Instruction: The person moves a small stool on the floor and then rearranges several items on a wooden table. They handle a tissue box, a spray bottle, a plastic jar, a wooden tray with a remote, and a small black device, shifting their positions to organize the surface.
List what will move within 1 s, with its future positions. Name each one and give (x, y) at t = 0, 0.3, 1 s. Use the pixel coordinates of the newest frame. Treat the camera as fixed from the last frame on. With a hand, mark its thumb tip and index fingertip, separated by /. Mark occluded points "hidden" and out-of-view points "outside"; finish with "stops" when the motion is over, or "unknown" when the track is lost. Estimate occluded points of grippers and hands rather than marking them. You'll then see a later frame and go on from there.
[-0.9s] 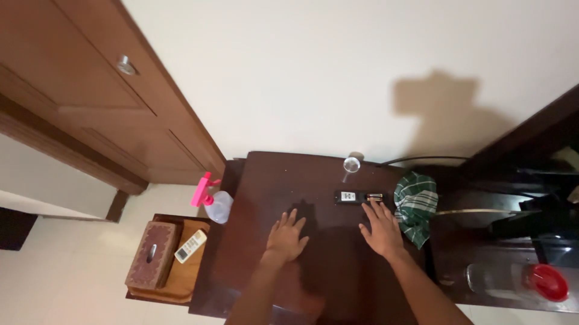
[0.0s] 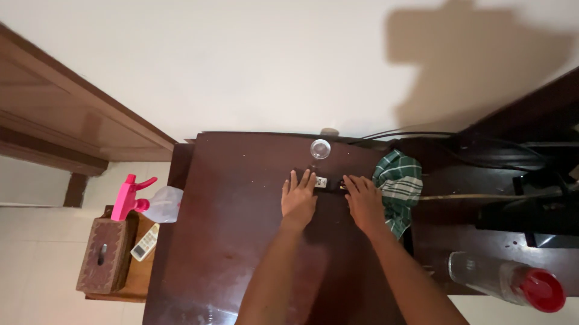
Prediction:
black remote with exposed batteries: (332, 184) (326, 192) (213, 234)
left hand: (315, 197)/(313, 173) (309, 200)/(307, 177) (210, 250)/(196, 230)
right hand: (347, 197)/(345, 177) (344, 202)/(340, 184) (238, 231)/(224, 216)

